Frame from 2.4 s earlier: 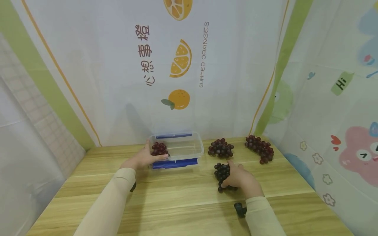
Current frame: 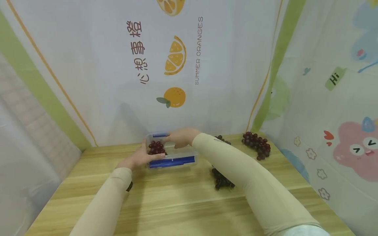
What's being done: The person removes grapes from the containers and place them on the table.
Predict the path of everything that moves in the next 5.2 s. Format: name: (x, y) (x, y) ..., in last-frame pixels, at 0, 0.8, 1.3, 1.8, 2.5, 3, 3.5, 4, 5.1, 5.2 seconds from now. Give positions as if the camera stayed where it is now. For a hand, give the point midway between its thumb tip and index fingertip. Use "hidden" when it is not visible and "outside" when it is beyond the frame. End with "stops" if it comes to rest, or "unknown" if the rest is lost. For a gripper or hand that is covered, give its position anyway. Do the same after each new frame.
bunch of red grapes: (157, 148) (157, 148) (156, 148) (159, 149) (162, 148) (167, 150) (171, 151) (177, 148) (175, 139) (176, 138)
right hand: (166, 147) (152, 154) (155, 153) (160, 153) (163, 153) (165, 151) (176, 152) (175, 147) (173, 133) (174, 131)

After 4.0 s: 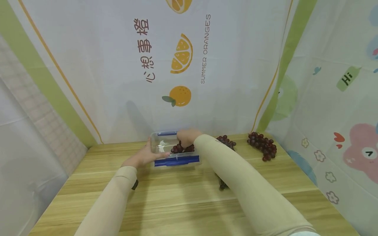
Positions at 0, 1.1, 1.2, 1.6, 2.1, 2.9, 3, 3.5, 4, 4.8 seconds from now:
bunch of red grapes: (182, 147) (180, 138) (181, 137) (184, 131) (189, 122) (207, 115) (210, 115) (223, 115) (249, 130) (289, 172)
right hand: (180, 146) (178, 132) (179, 130) (182, 124) (188, 117) (211, 108) (214, 108) (229, 112) (253, 127) (293, 168)

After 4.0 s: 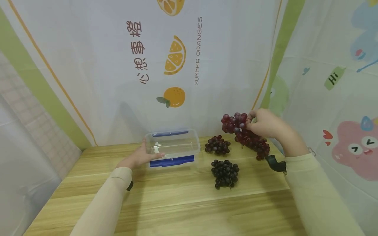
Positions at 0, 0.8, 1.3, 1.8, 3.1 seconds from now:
bunch of red grapes: (241, 129) (280, 169) (285, 180) (276, 179) hidden
right hand: (245, 126) (284, 165) (285, 175) (280, 166) unknown

